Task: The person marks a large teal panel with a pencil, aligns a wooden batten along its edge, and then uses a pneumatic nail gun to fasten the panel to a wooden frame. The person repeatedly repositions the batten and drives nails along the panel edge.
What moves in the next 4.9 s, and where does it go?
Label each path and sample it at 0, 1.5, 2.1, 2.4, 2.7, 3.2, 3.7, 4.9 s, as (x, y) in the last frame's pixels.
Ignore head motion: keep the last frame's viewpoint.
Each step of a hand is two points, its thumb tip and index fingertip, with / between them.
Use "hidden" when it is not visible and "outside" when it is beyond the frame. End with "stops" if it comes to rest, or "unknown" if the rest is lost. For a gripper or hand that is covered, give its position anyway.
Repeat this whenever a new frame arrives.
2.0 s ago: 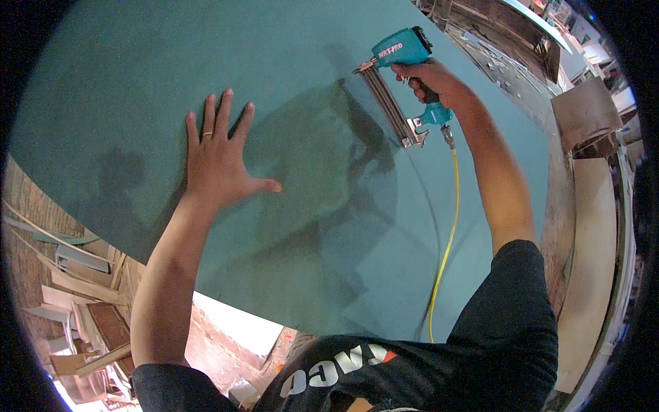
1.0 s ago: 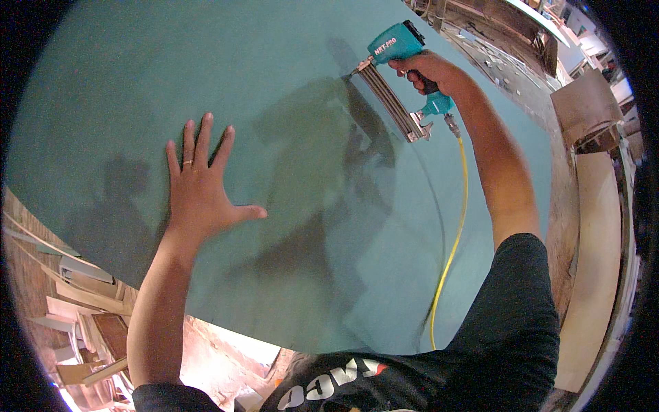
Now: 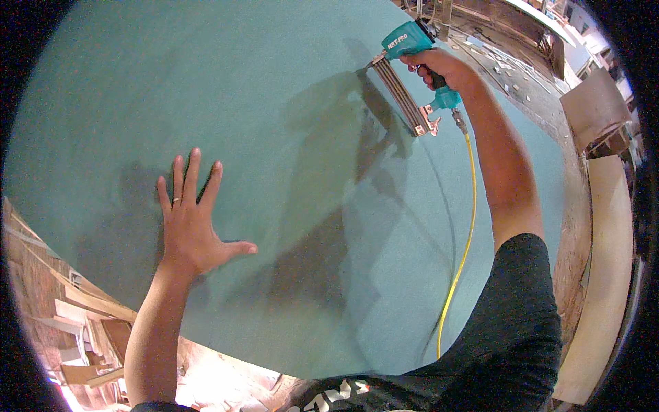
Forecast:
teal pneumatic nail gun: (412, 49) (417, 29) (417, 16) (430, 25) (430, 27) (364, 46) (185, 166) (188, 188)
left hand: (249, 251)/(216, 162) (251, 244)/(211, 154) (262, 237)/(222, 149) unknown
right hand: (400, 59)/(413, 69) (411, 33)/(421, 43) (409, 18)/(419, 28) (421, 27)/(431, 39) (425, 31)/(432, 42) (352, 62)/(361, 74) (190, 204)/(213, 194) (201, 226)/(223, 217)

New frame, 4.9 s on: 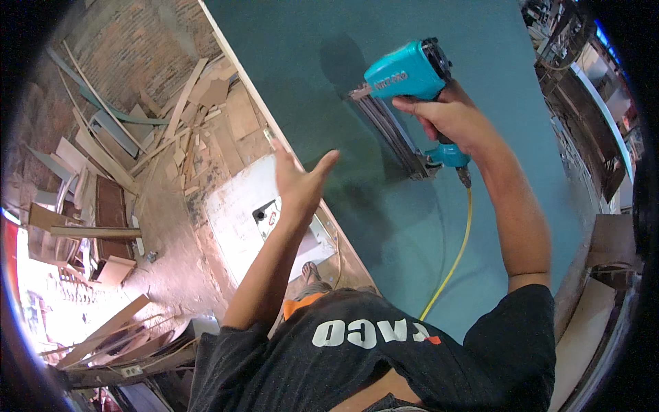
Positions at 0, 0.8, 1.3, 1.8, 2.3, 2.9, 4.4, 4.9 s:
teal pneumatic nail gun: (412, 82) (498, 112) (485, 56) (485, 56) (488, 58) (477, 53) (454, 65) (482, 92)
left hand: (333, 155)/(278, 140) (415, 62)/(429, 39) (417, 77)/(432, 35) unknown
right hand: (401, 111)/(421, 117) (483, 120)/(489, 128) (476, 60)/(480, 67) (477, 59)/(485, 70) (479, 64)/(487, 72) (467, 58)/(476, 68) (439, 79)/(452, 91) (464, 100)/(466, 110)

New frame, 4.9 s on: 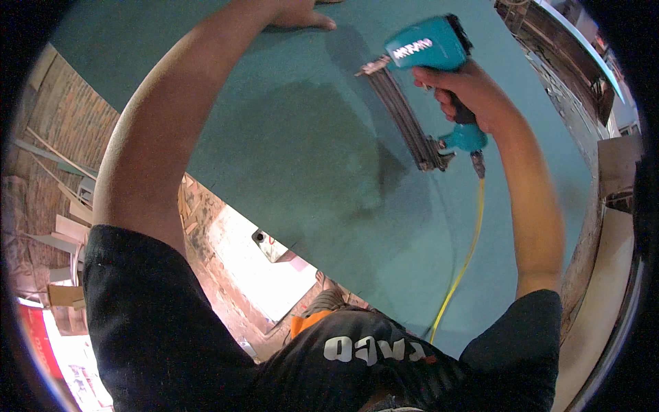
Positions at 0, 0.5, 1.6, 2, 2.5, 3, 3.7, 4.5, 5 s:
teal pneumatic nail gun: (432, 57) (501, 141) (183, 258) (178, 259) (169, 247) (176, 241) (166, 200) (179, 193) (240, 245)
strip of brad nails: hidden hidden hidden hidden hidden (239, 105) (196, 124) (159, 215) (206, 260)
left hand: (330, 28)/outside (431, 196)/(398, 202) (181, 289)/(201, 286) (178, 290)/(192, 284) (165, 274)/(181, 269) (170, 264)/(180, 259) (154, 233)/(173, 219) (159, 219)/(180, 221) (193, 258)/(238, 253)
right hand: (412, 76)/(420, 85) (489, 155)/(469, 161) (223, 314)/(232, 309) (222, 320)/(223, 308) (239, 306)/(244, 292) (238, 112)/(245, 108) (199, 127)/(204, 123) (165, 223)/(165, 215) (212, 270)/(212, 262)

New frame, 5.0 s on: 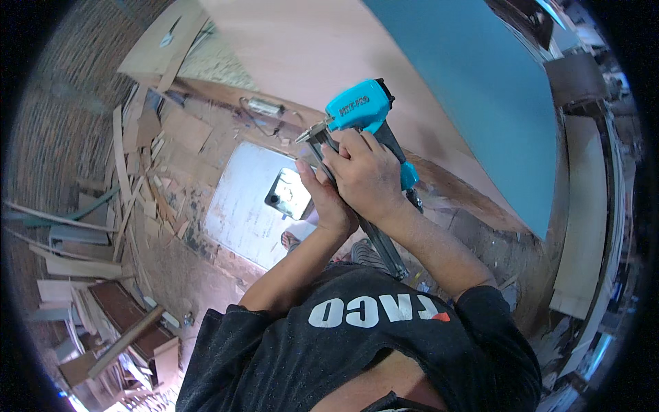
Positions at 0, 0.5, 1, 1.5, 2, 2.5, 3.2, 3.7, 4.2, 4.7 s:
teal pneumatic nail gun: (364, 118) (509, 145) (536, 124) (536, 112) (537, 90) (549, 93) (510, 2) outside outside outside
left hand: (292, 163)/(346, 142) (463, 157)/(477, 178) (503, 122)/(511, 140) (509, 107)/(511, 125) (519, 91)/(527, 108) (533, 89)/(530, 106) (415, 3)/outside (416, 8)/outside stops
right hand: (332, 161)/(330, 152) (518, 242)/(532, 210) (485, 274)/(490, 252) (515, 188)/(524, 154) (554, 167)/(557, 140) (553, 105)/(533, 99) (505, 6)/(501, 8) outside outside outside

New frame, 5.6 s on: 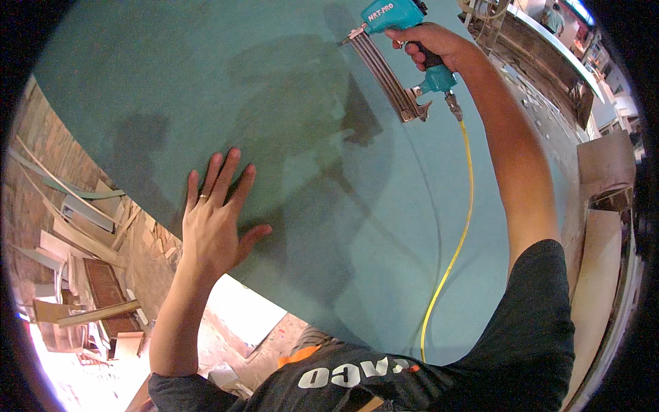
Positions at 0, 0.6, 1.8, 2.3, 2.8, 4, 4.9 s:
teal pneumatic nail gun: (397, 23) (375, 39) (343, 67) (343, 81) (304, 106) (270, 128) (199, 69)
right hand: (386, 37)/(396, 49) (362, 56)/(369, 68) (327, 90)/(343, 100) (325, 105)/(341, 115) (291, 138)/(311, 136) (260, 161)/(299, 167) (186, 107)/(217, 96)

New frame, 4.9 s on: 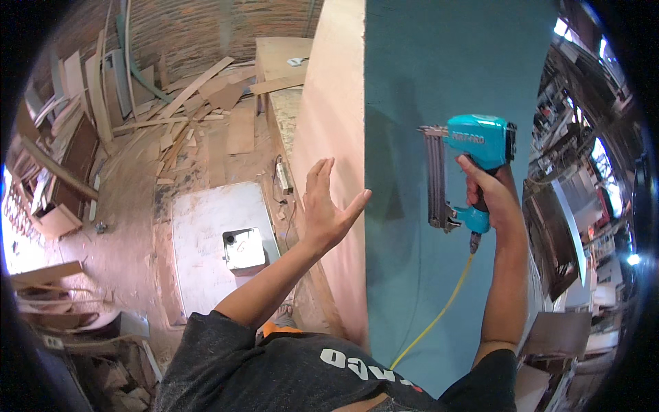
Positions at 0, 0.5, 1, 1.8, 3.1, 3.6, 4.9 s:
teal pneumatic nail gun: (479, 151) (469, 116) (468, 113) (500, 137) (485, 123) (487, 135) (513, 163)
left hand: (365, 194)/(328, 159) (368, 188)/(332, 143) (367, 185)/(334, 142) (427, 117)/(445, 70) (415, 68)/(436, 64) (422, 77)/(434, 72) (432, 109)/(451, 76)
right hand: (460, 158)/(462, 163) (458, 123)/(453, 138) (454, 121)/(450, 136) (489, 137)/(482, 146) (472, 128)/(467, 139) (472, 137)/(467, 150) (503, 160)/(495, 168)

